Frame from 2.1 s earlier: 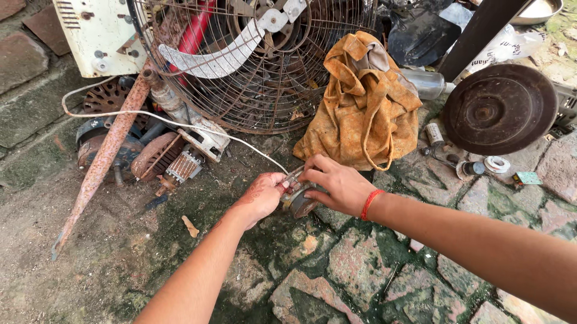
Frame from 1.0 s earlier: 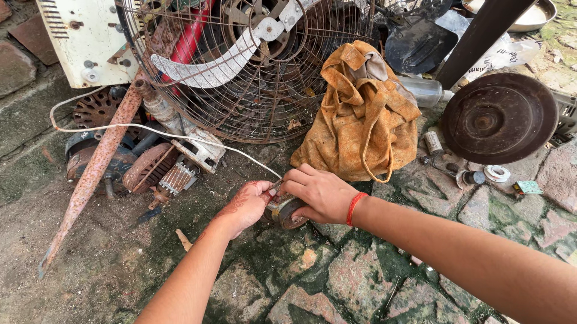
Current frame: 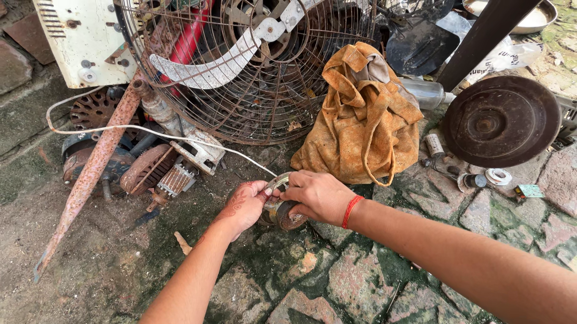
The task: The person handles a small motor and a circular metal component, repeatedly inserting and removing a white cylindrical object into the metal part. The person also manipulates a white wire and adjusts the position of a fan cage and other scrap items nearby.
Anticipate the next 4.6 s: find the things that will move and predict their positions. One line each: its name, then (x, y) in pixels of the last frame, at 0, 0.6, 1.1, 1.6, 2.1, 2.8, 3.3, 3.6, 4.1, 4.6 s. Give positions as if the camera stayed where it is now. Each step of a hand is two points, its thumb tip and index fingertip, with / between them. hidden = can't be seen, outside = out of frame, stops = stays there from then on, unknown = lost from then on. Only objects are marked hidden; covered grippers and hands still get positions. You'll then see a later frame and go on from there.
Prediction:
small round metal motor with rusty cap: (284, 207) (293, 205) (297, 209) (294, 207) (285, 207) (291, 198) (285, 201) (291, 199) (303, 201) (304, 203)
left hand: (270, 191)/(279, 197) (274, 195)/(281, 198) (283, 194)/(289, 198) (275, 191)/(284, 193) (269, 192)/(278, 197) (275, 183)/(284, 185) (262, 185)/(269, 186) (275, 169)/(281, 177) (297, 167)/(295, 169) (296, 166)/(294, 169)
right hand: (292, 217)/(283, 198) (299, 200)/(284, 161) (298, 203)/(291, 181) (297, 200)/(282, 175) (297, 217)/(284, 196) (290, 190)/(289, 184) (278, 191)/(278, 184) (287, 187)/(289, 178) (302, 183)/(307, 172) (305, 191)/(305, 179)

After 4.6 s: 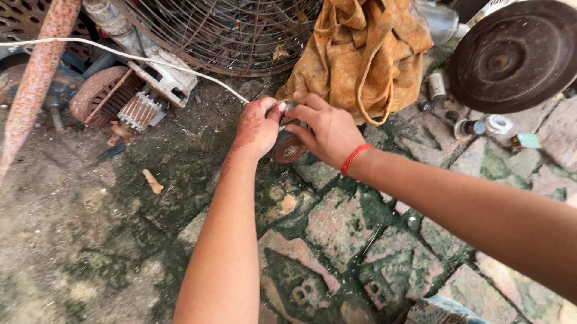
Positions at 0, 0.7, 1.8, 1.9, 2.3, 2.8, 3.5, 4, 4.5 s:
right hand: (291, 129)/(291, 116) (285, 121)/(294, 113) (288, 120)/(299, 114) (288, 121)/(298, 116) (292, 120)/(303, 115) (294, 128)/(303, 122) (288, 125)/(296, 118) (287, 124)/(295, 118) (289, 117)/(292, 110)

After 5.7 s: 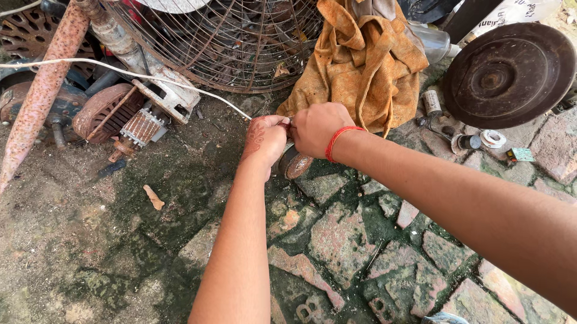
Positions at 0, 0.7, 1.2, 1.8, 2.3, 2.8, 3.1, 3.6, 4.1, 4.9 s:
left hand: (281, 130)/(290, 123) (290, 123)/(294, 129) (302, 124)/(302, 129) (295, 119)/(292, 123) (292, 122)/(291, 128) (283, 117)/(282, 127) (284, 118)/(281, 125) (275, 128)/(281, 130) (291, 123)/(289, 132) (310, 144)/(299, 144)
right hand: (295, 134)/(310, 132) (296, 138)/(309, 141) (312, 134)/(320, 139) (305, 138)/(311, 134) (304, 142)/(310, 107) (296, 141)/(299, 132) (299, 138)/(302, 132) (300, 136)/(294, 133) (299, 128)/(307, 108) (310, 161)/(311, 162)

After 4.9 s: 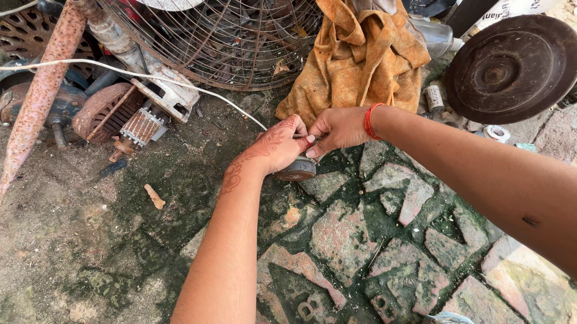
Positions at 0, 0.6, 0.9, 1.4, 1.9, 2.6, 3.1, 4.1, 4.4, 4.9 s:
left hand: (311, 140)/(300, 140) (308, 134)/(295, 136) (305, 135)/(293, 135) (301, 130)/(290, 132) (304, 130)/(297, 131) (309, 134)/(296, 133) (305, 131)/(295, 133) (306, 139)/(295, 140) (306, 137)/(294, 139) (306, 133)/(295, 135)
right hand: (311, 158)/(312, 158) (306, 160)/(305, 151) (303, 164)/(307, 151) (302, 163)/(307, 138) (304, 151)/(307, 132) (314, 152)/(314, 146) (306, 160)/(308, 146) (308, 158)/(310, 154) (308, 157)/(306, 152) (307, 159)/(312, 152)

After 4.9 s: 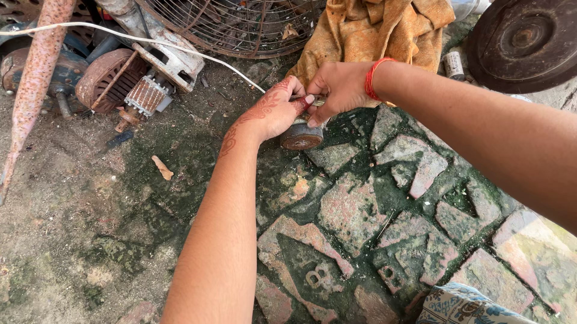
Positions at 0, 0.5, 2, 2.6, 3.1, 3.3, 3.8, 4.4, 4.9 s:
small round metal motor with rusty cap: (302, 132) (302, 130) (303, 127) (441, 110) outside outside (551, 112) stops
rusty slotted metal stator ring: (108, 81) (108, 81) (108, 81) (108, 81) (108, 81) (108, 81) (115, 77) (123, 72) (129, 81)
left hand: (313, 98)/(301, 102) (315, 99)/(302, 101) (304, 90)/(293, 94) (373, 47)/(366, 55) (439, 38)/(418, 47) (419, 42)/(398, 45) (271, 15)/(252, 9) (105, 73)/(95, 50) (120, 82)/(106, 64)
right hand: (314, 127)/(319, 119) (316, 121)/(317, 120) (305, 122)/(310, 101) (420, 79)/(422, 88) outside (576, 95)/outside (545, 38)/outside (241, 5)/outside (201, 48)/(198, 44)

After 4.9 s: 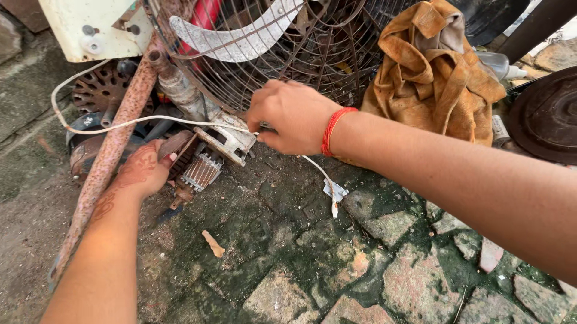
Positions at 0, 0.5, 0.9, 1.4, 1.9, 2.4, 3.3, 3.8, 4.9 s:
rusty slotted metal stator ring: (175, 151) (173, 150) (160, 145) (216, 177) (344, 213) (333, 213) (326, 207) (348, 215) (360, 202)
left hand: (172, 156)/(159, 140) (169, 161)/(157, 140) (162, 149)/(146, 132) (227, 167)/(229, 153) (335, 194)/(331, 187) (297, 193)/(297, 174) (328, 246)/(320, 233) (345, 247)/(328, 212) (353, 216)/(349, 190)
right hand: (263, 137)/(259, 132) (313, 164)/(308, 156) (314, 159)/(309, 149) (298, 170)/(286, 133) (355, 198)/(351, 183) (349, 179)/(352, 168) (361, 231)/(349, 214) (333, 202)/(365, 204) (393, 208)/(366, 190)

